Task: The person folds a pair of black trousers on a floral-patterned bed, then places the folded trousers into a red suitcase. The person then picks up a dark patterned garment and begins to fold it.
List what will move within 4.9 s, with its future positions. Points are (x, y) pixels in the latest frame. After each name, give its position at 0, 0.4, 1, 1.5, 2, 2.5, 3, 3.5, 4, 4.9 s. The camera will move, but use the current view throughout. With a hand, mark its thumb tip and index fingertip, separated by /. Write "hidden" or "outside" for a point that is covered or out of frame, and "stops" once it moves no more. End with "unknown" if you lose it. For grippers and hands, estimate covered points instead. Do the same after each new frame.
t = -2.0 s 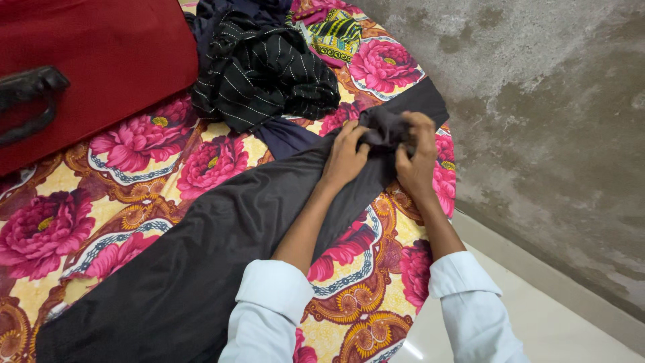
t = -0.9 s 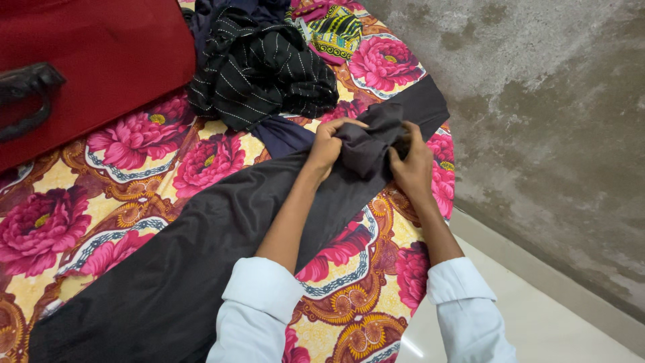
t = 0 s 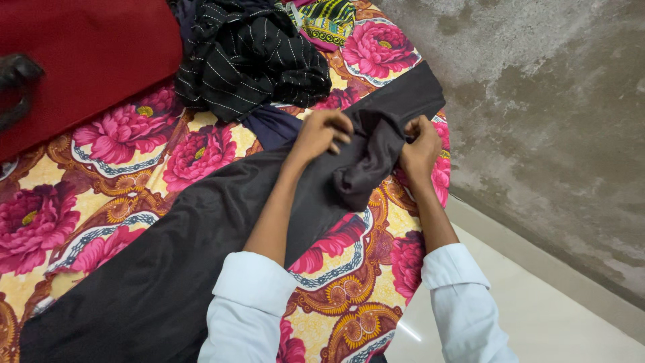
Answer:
black trousers: (224, 222) (227, 219) (241, 215) (241, 213) (240, 213) (241, 211) (239, 213) (241, 211) (242, 208) (256, 194)
left hand: (335, 134)/(352, 129) (358, 104)/(365, 97) (363, 110)/(368, 91) (362, 100)/(362, 93) (359, 101)/(364, 93) (361, 114)/(378, 101) (362, 107)/(362, 97) (376, 120)/(384, 109) (378, 117)/(386, 85) (390, 126)/(395, 101)
right hand: (393, 129)/(408, 131) (398, 139)/(395, 119) (417, 140)/(418, 129) (392, 139)/(393, 127) (418, 136)/(417, 129) (403, 142)/(397, 124) (416, 128)/(422, 127) (396, 135)/(403, 115) (419, 121)/(421, 119) (423, 115)/(427, 78)

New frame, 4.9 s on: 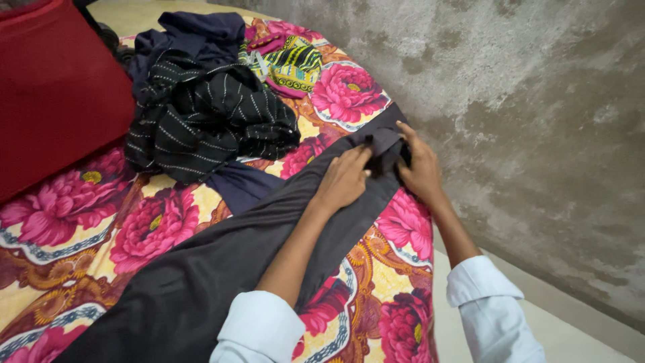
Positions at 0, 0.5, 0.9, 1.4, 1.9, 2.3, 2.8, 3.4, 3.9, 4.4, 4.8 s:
black trousers: (224, 262) (243, 248) (249, 239) (250, 245) stops
left hand: (366, 172)/(369, 146) (393, 121)/(376, 104) (386, 116)/(388, 108) (388, 129)/(394, 119) (386, 130)/(387, 118) (386, 137)/(384, 122) (388, 132)/(383, 111) (384, 139)/(380, 121) (384, 139)/(378, 125) (379, 141)/(376, 127) (369, 138)/(371, 125)
right hand: (400, 159)/(400, 123) (405, 152)/(425, 121) (413, 149)/(423, 127) (416, 128)/(426, 94) (405, 95)/(404, 84) (412, 114)/(423, 102) (428, 82)/(423, 74) (425, 106)/(430, 97) (419, 115)/(419, 110) (387, 138)/(387, 126) (406, 129)/(426, 132)

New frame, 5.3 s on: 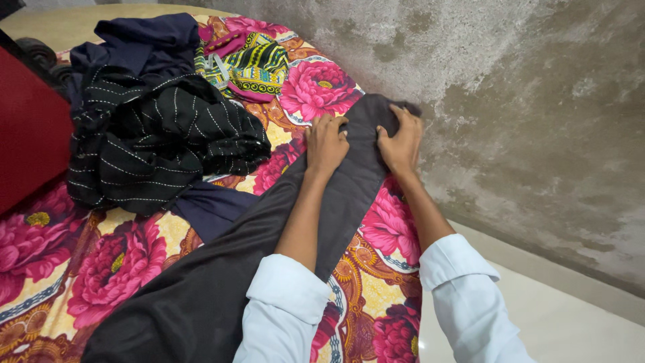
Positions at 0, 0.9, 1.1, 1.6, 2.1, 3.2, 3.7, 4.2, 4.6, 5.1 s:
left hand: (343, 134)/(344, 121) (314, 120)/(315, 95) (320, 98)/(317, 85) (327, 109)/(321, 102) (307, 107)/(302, 101) (329, 132)/(332, 124) (327, 127)/(332, 121) (340, 121)/(338, 114) (340, 122)/(337, 110) (329, 127)/(340, 118)
right hand: (381, 127)/(394, 105) (345, 147)/(353, 113) (348, 145)/(352, 115) (352, 149)/(352, 132) (366, 141)/(367, 127) (365, 141)/(362, 129) (367, 132)/(368, 126) (366, 139)/(365, 129) (365, 139)/(364, 125) (364, 142)/(364, 120)

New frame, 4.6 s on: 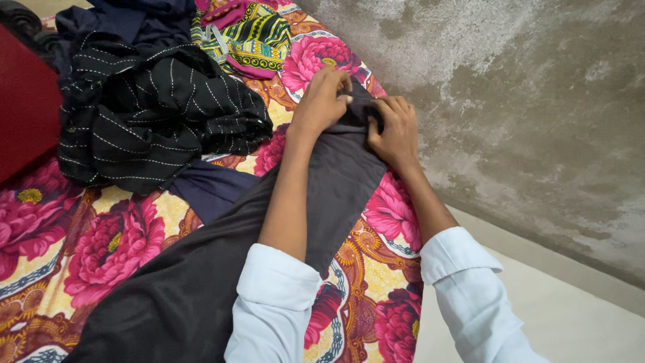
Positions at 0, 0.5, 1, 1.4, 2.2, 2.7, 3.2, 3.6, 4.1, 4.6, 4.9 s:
left hand: (346, 101)/(344, 88) (334, 106)/(346, 97) (338, 68)/(339, 59) (339, 75)/(338, 67) (333, 112)/(328, 88) (336, 99)/(324, 62) (320, 90)/(301, 63) (312, 91)/(296, 75) (329, 108)/(308, 92) (316, 95)/(303, 69) (317, 111)/(321, 94)
right hand: (372, 120)/(372, 105) (371, 123)/(372, 100) (369, 118)/(374, 100) (382, 110)/(383, 102) (368, 126)/(358, 105) (366, 122)/(373, 93) (378, 110)/(376, 107) (381, 108)/(384, 106) (372, 122)/(371, 110) (375, 120)/(379, 114) (368, 126)/(371, 121)

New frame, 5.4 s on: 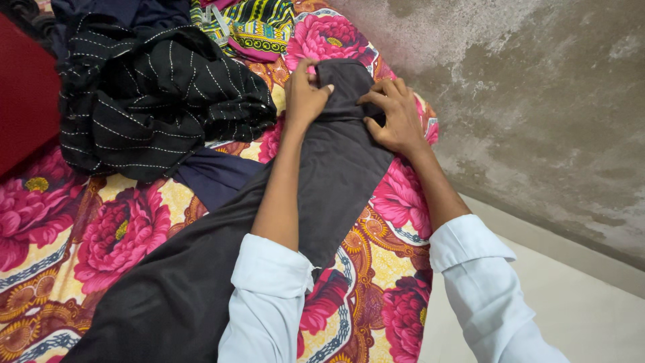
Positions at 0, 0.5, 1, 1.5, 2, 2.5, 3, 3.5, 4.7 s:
left hand: (332, 89)/(315, 64) (331, 77)/(313, 56) (329, 68)/(309, 45) (332, 69)/(307, 57) (331, 73)/(298, 60) (357, 62)/(350, 53) (346, 88)/(331, 93) (349, 93)/(317, 82) (386, 120)/(392, 108)
right hand: (365, 124)/(362, 104) (367, 114)/(369, 100) (349, 124)/(369, 88) (370, 111)/(371, 95) (384, 97)/(382, 86) (419, 88)/(416, 74) (423, 87)/(413, 85) (417, 91)/(405, 92) (413, 121)/(413, 107)

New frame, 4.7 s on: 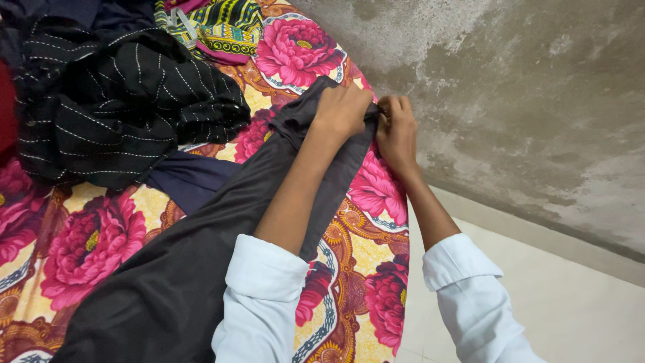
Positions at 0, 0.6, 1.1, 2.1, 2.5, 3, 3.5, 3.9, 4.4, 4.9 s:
left hand: (357, 118)/(362, 105) (367, 125)/(365, 109) (334, 96)/(333, 80) (308, 77)/(303, 71) (317, 107)/(303, 85) (316, 107)/(303, 94) (315, 133)/(316, 102) (313, 121)/(299, 112) (307, 111)/(301, 75) (349, 155)/(357, 118)
right hand: (382, 117)/(382, 103) (369, 123)/(377, 114) (378, 126)/(368, 107) (384, 123)/(378, 108) (377, 131)/(369, 118) (377, 131)/(376, 121) (377, 132)/(374, 122) (375, 133)/(372, 122) (378, 133)/(368, 118) (375, 129)/(370, 114)

